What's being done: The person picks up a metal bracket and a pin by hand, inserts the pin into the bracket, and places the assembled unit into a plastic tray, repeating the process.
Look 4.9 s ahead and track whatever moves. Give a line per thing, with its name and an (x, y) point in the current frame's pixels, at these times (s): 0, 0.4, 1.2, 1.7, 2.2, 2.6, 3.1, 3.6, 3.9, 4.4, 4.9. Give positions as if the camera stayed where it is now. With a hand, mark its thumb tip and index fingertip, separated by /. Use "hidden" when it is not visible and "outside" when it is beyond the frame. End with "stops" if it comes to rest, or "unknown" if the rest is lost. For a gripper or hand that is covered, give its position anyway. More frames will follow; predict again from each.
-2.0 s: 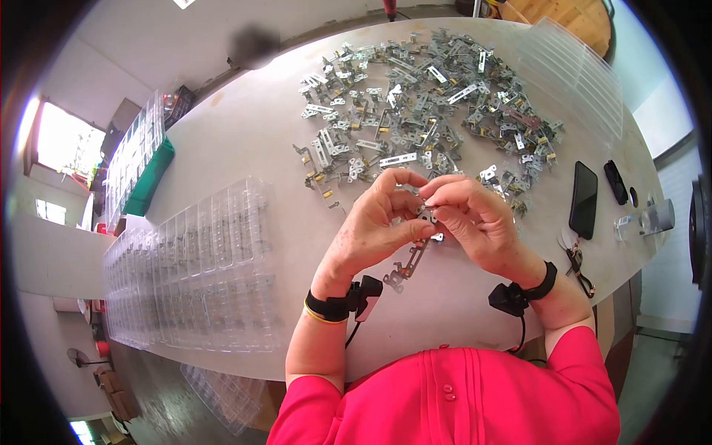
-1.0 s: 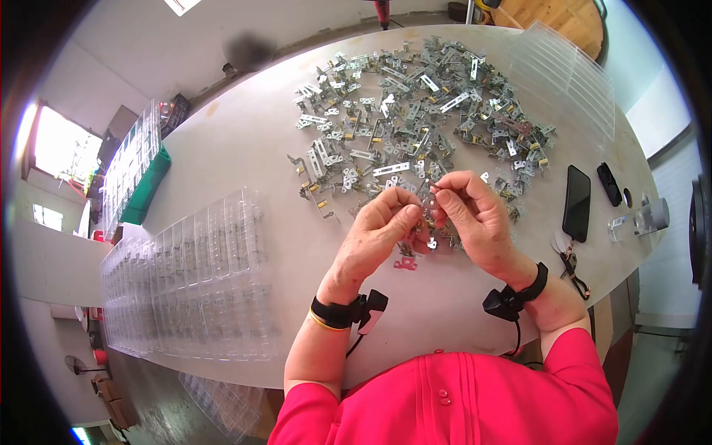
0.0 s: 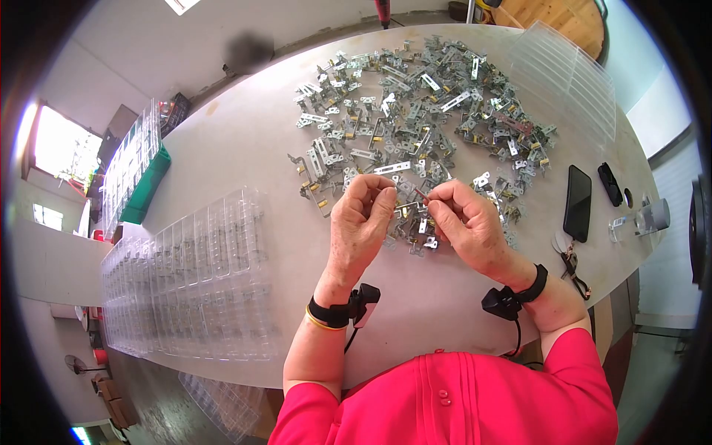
metal bracket with brass roller: (405, 206) (411, 207) (422, 213) (402, 207) (404, 206) (412, 208) (425, 221) (397, 222) (401, 196) (398, 199) (420, 221)
thin metal pin: (422, 195) (433, 199) (436, 192) (432, 196) (428, 200) (425, 203) (431, 195) (437, 188) (441, 183) (430, 191) (419, 199)
left hand: (392, 190)/(392, 187) (404, 200)/(399, 199) (415, 216)/(411, 215) (384, 188)/(386, 193) (390, 193)/(389, 194) (403, 203)/(398, 205) (418, 222)/(413, 224) (386, 188)/(405, 208) (354, 179)/(406, 181) (373, 190)/(387, 183) (404, 200)/(409, 206)
right hand: (433, 208)/(430, 204) (430, 206)/(424, 196) (442, 196)/(440, 196) (433, 204)/(432, 203) (431, 207)/(430, 207) (434, 201)/(423, 201) (437, 198)/(434, 205) (431, 218)/(435, 213) (450, 193)/(443, 192) (437, 199)/(432, 199) (437, 206)/(434, 208)

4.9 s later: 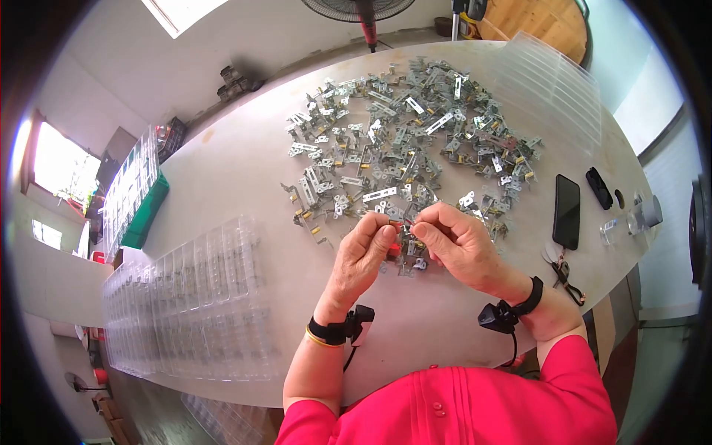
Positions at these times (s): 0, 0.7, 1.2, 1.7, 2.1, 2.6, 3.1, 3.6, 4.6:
metal bracket with brass roller: (405, 245) (401, 233) (405, 229) (410, 234) (396, 235) (395, 227) (394, 227) (402, 231) (412, 229)
left hand: (389, 225)/(395, 231) (389, 225)/(387, 227) (397, 234)/(392, 232) (407, 241)/(394, 246) (385, 223)/(393, 232) (383, 222)/(391, 233) (386, 227)/(383, 229) (395, 234)/(394, 234) (414, 241)/(405, 236)
right hand: (420, 229)/(417, 232) (419, 229)/(421, 233) (418, 224)/(415, 221) (423, 221)/(424, 224) (433, 211)/(429, 216) (421, 225)/(419, 227) (421, 226)/(422, 228) (423, 221)/(418, 224) (425, 220)/(420, 221)

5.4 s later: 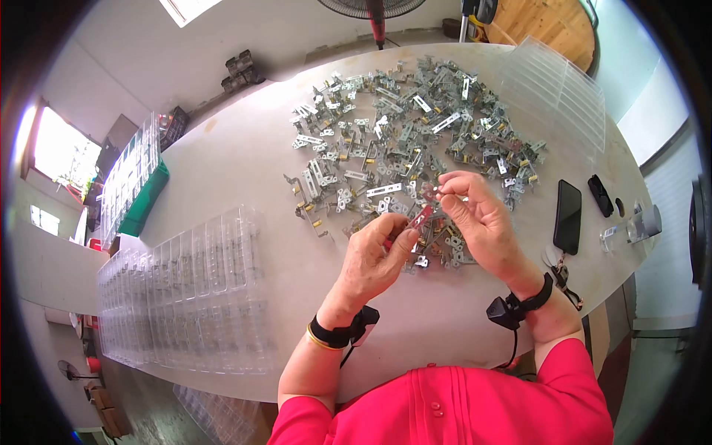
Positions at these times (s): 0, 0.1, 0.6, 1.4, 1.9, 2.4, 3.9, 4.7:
metal bracket with brass roller: (422, 216) (414, 212) (412, 219) (405, 220) (417, 215) (417, 221) (183, 265) hidden
thin metal pin: (438, 194) (438, 192) (423, 213) hidden hidden hidden (381, 344) (383, 345)
left hand: (419, 235)/(413, 231) (414, 229)/(406, 224) (410, 228)/(400, 212) (400, 223)/(396, 208) (414, 230)/(410, 217) (412, 233)/(401, 218) (183, 271)/(180, 277) (224, 247)/(219, 246)
right hand: (446, 199)/(441, 195) (448, 199)/(446, 193) (430, 222)/(432, 218) (430, 225)/(428, 225) (434, 213)/(425, 212) (436, 211)/(428, 206) (393, 341)/(394, 341) (393, 342)/(397, 342)

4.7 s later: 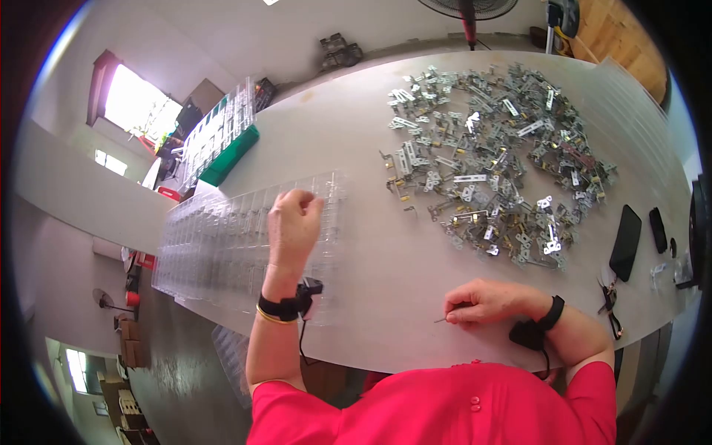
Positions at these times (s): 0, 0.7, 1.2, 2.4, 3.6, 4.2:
thin metal pin: (441, 320) (441, 321) (437, 317) (476, 220) (464, 236) (467, 233)
metal bracket with brass roller: (404, 198) (404, 198) (404, 200) (430, 232) (446, 226) (452, 232)
left hand: (316, 201)/(311, 199) (405, 190)/(396, 200) (397, 196)/(395, 202) (422, 224)/(430, 218) (442, 225)/(449, 221) (445, 227)/(450, 219)
right hand: (451, 319)/(454, 321) (453, 319)/(455, 321) (449, 317)/(451, 320) (483, 230)/(478, 229) (471, 240)/(468, 242) (472, 237)/(471, 233)

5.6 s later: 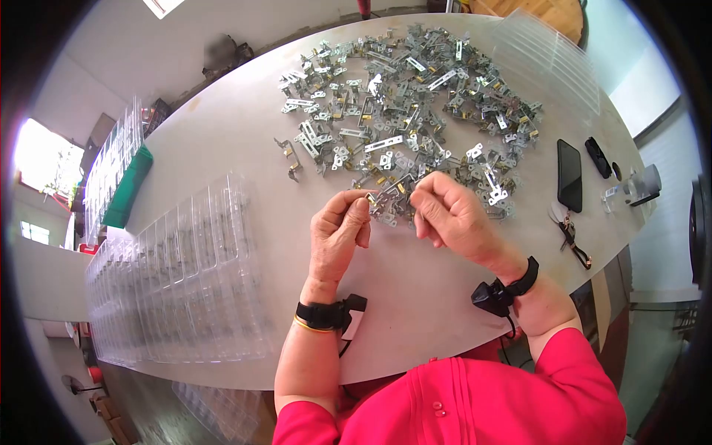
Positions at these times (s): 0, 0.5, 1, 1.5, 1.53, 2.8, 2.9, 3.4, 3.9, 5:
thin metal pin: hidden (397, 201) (406, 197) (403, 196) (403, 196) hidden hidden (400, 258) (392, 220) (390, 201)
metal bracket with brass roller: (374, 205) (374, 202) (378, 207) (394, 218) (395, 219) (371, 199) (373, 198) (339, 190) (361, 203) (368, 217)
left hand: (363, 201)/(373, 197) (364, 200)/(373, 192) (368, 204)/(375, 194) (384, 215)/(385, 214) (386, 217)/(386, 216) (370, 223)/(369, 177) (373, 220)/(370, 178) (326, 191)/(341, 179) (334, 195)/(353, 190) (368, 200)/(377, 216)
right hand: (420, 193)/(417, 201) (410, 209)/(407, 213) (410, 207)/(406, 198) (414, 200)/(406, 213) (414, 202)/(407, 215) (421, 186)/(412, 189) (420, 187)/(412, 190) (410, 255)/(413, 256) (403, 233)/(402, 227) (403, 208)/(401, 213)

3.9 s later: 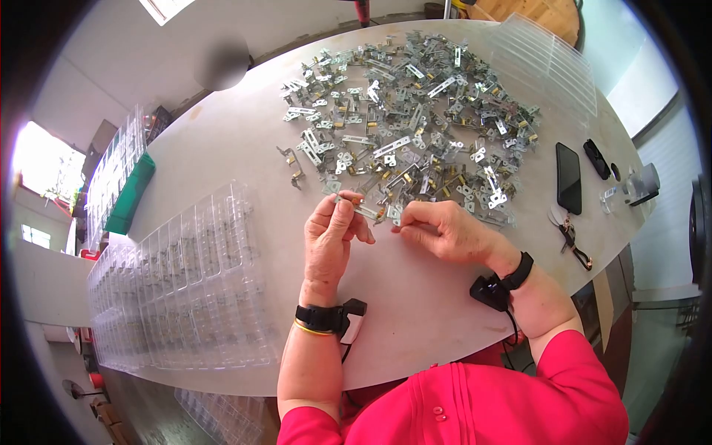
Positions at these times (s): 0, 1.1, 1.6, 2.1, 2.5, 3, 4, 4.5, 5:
thin metal pin: (395, 226) (393, 207) (397, 205) (396, 207) (396, 208) (395, 213) (397, 209) stops
metal bracket with brass roller: (365, 209) (372, 223) (371, 229) (374, 226) (372, 226) (386, 228) (403, 241) (372, 225) (376, 222)
left hand: (338, 202)/(356, 197) (372, 206)/(380, 222) (377, 210)/(383, 224) (370, 207)/(383, 221) (373, 208)/(382, 222) (389, 220)/(390, 227) (405, 242)/(403, 245) (367, 206)/(381, 219) (371, 209)/(382, 219)
right hand: (407, 238)/(406, 232) (406, 214)/(404, 219) (407, 214)/(407, 213) (408, 214)/(406, 211) (408, 218)/(407, 217) (408, 217)/(400, 215) (410, 224)/(415, 227) (409, 217)/(409, 218) (410, 216)/(410, 216)

